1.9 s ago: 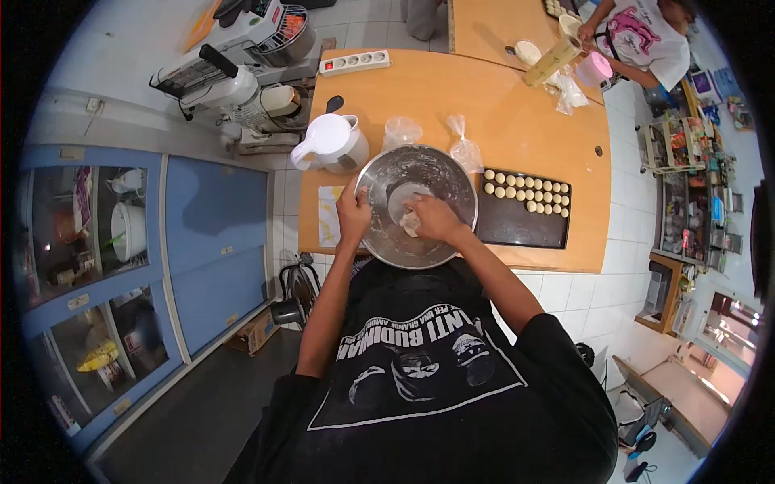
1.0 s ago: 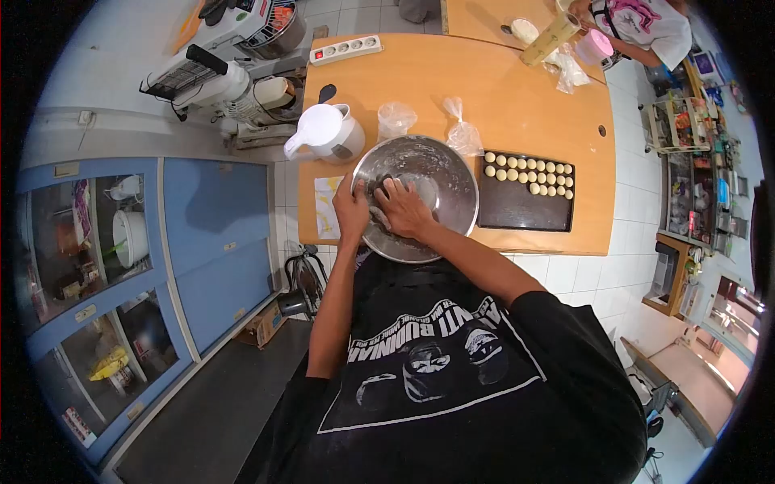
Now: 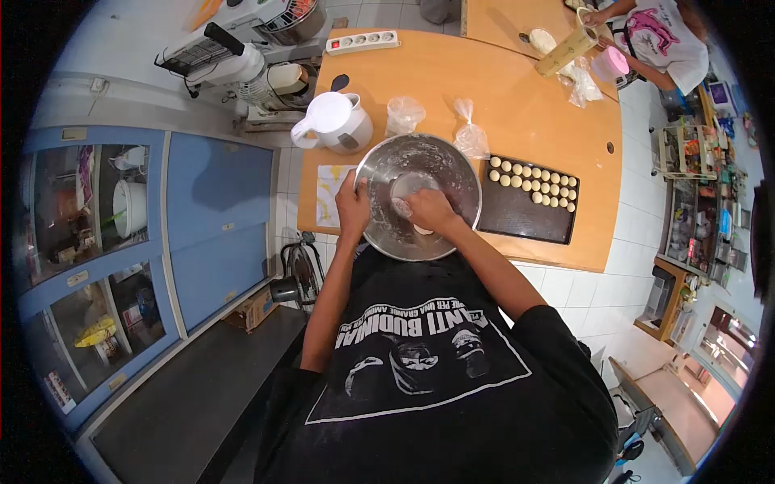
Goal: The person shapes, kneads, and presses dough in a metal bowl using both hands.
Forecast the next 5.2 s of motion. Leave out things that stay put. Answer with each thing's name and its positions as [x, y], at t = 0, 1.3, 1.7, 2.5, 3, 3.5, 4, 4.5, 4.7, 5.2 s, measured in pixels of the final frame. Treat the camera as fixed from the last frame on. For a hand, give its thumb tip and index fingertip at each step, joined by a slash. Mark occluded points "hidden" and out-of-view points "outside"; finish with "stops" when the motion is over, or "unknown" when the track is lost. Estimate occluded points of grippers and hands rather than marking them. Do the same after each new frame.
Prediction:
lump of pale dough: [421, 225] [425, 225] [400, 233] [396, 209] [394, 213] [381, 205] [382, 198] [408, 218] [413, 210] [407, 203]
right hand: [403, 207]/[410, 207] [406, 196]/[411, 190] [389, 223]/[396, 219] [382, 194]/[391, 197] [393, 217]/[390, 191] [374, 201]/[381, 195] [372, 194]/[381, 190] [407, 223]/[400, 198] [417, 224]/[407, 194] [397, 206]/[404, 198]

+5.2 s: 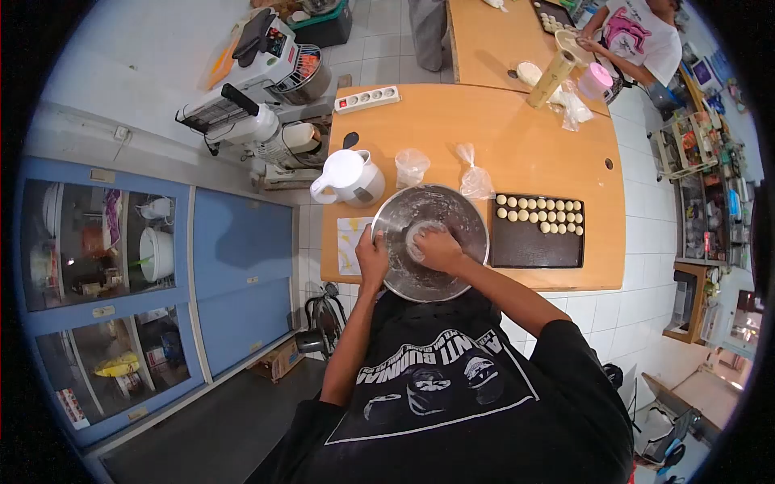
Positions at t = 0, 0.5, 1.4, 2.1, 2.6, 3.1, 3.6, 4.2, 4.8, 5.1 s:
lump of pale dough: [421, 248] [413, 246] [412, 239] [430, 251] [423, 255] [417, 260] [404, 252] [424, 250] [411, 254] [398, 256]
right hand: [413, 251]/[419, 243] [404, 244]/[412, 237] [397, 230]/[410, 236] [426, 255]/[434, 248] [415, 261]/[416, 244] [406, 262]/[406, 245] [396, 246]/[401, 233] [434, 246]/[434, 226] [398, 243]/[409, 240] [390, 252]/[399, 247]

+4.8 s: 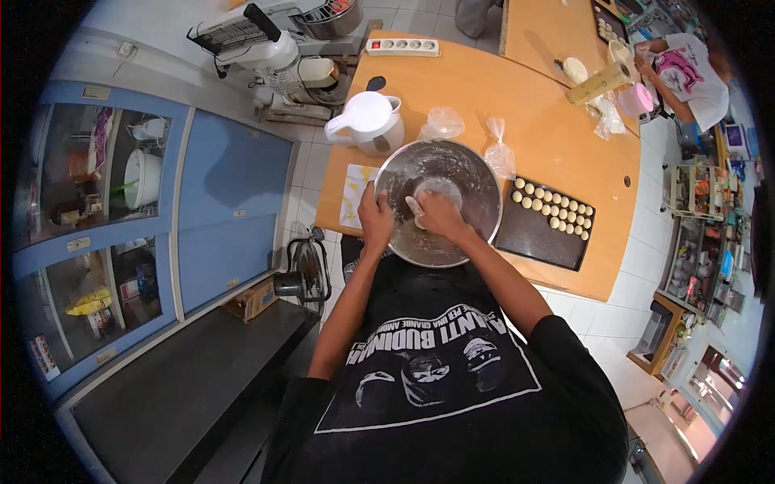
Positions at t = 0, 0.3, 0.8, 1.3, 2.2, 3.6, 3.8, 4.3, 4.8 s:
stainless steel mixing bowl: [438, 203] [440, 203] [440, 201] [439, 198] [434, 199] [434, 192] stops
lump of pale dough: [421, 218] [407, 217] [402, 198] [410, 192] [401, 212] [413, 218] [404, 218] [401, 189] [421, 211]
left hand: [384, 191]/[380, 184] [386, 188]/[382, 180] [384, 188]/[382, 180] [384, 187]/[381, 178] [381, 192]/[378, 185] [382, 194]/[376, 186] [383, 195]/[378, 183] [383, 198]/[380, 189] [387, 209]/[381, 192]
right hand: [411, 203]/[422, 202] [401, 211]/[410, 207] [398, 190]/[405, 190] [409, 178]/[414, 182] [394, 203]/[400, 205] [404, 215]/[414, 219] [395, 216]/[404, 211] [397, 181]/[405, 178] [426, 212]/[426, 195]

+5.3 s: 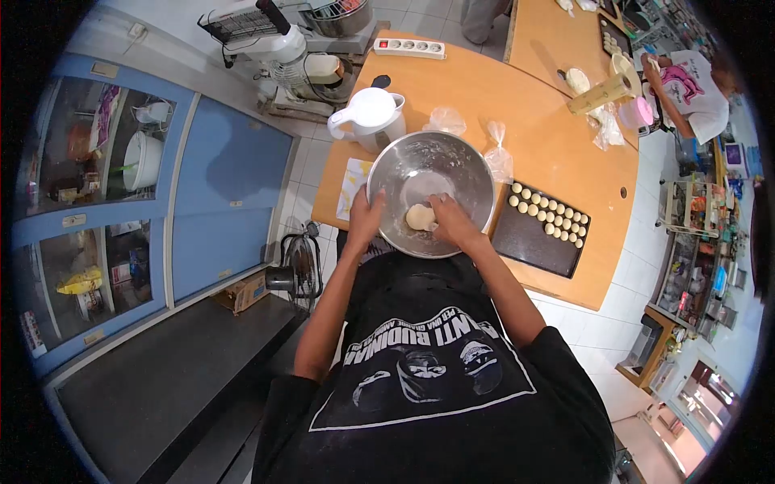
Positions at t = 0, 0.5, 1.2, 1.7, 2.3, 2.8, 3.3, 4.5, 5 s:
lump of pale dough: [419, 217] [396, 208] [401, 199] [408, 198] [428, 215] [421, 225] [436, 209] [410, 198] [424, 210]
left hand: [381, 190]/[379, 184] [382, 179]/[384, 170] [382, 179]/[382, 169] [391, 201]/[381, 175] [390, 200]/[384, 176] [386, 195]/[378, 170] [385, 195]/[377, 166] unknown
right hand: [438, 227]/[429, 202] [389, 202]/[397, 190] [394, 187]/[403, 192] [397, 189]/[405, 193] [427, 206]/[432, 198] [418, 220]/[420, 199] [438, 216]/[439, 191] [406, 187]/[413, 191] [433, 219]/[429, 192]

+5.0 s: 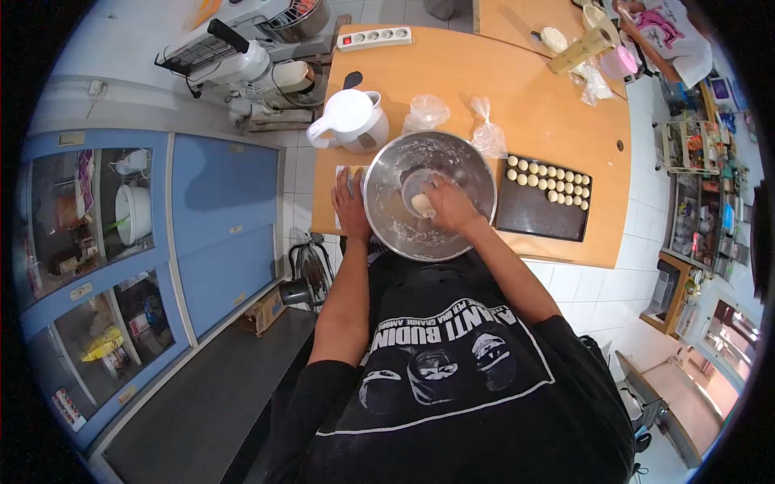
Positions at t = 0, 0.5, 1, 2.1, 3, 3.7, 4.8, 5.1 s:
lump of pale dough: [423, 204] [428, 203] [421, 194] [421, 197] [407, 195] [409, 196] [409, 199] [404, 190]
right hand: [433, 211]/[425, 186] [428, 212]/[426, 190] [419, 198]/[418, 182] [420, 198]/[417, 182] [407, 206]/[404, 182] [400, 199]/[401, 183] [407, 208]/[408, 181] [400, 199]/[395, 180]

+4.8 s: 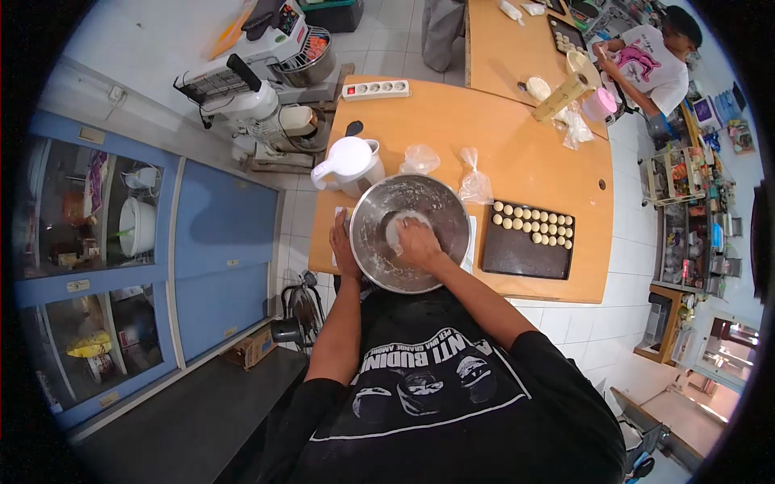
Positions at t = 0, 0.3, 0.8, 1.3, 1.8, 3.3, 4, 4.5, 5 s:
right hand: [399, 249]/[400, 224] [393, 240]/[388, 222] [383, 231]/[389, 222] [398, 244]/[409, 218] [397, 255]/[396, 229] [382, 245]/[383, 230] [392, 252]/[391, 231] [393, 234]/[401, 231] [392, 238]/[398, 229]

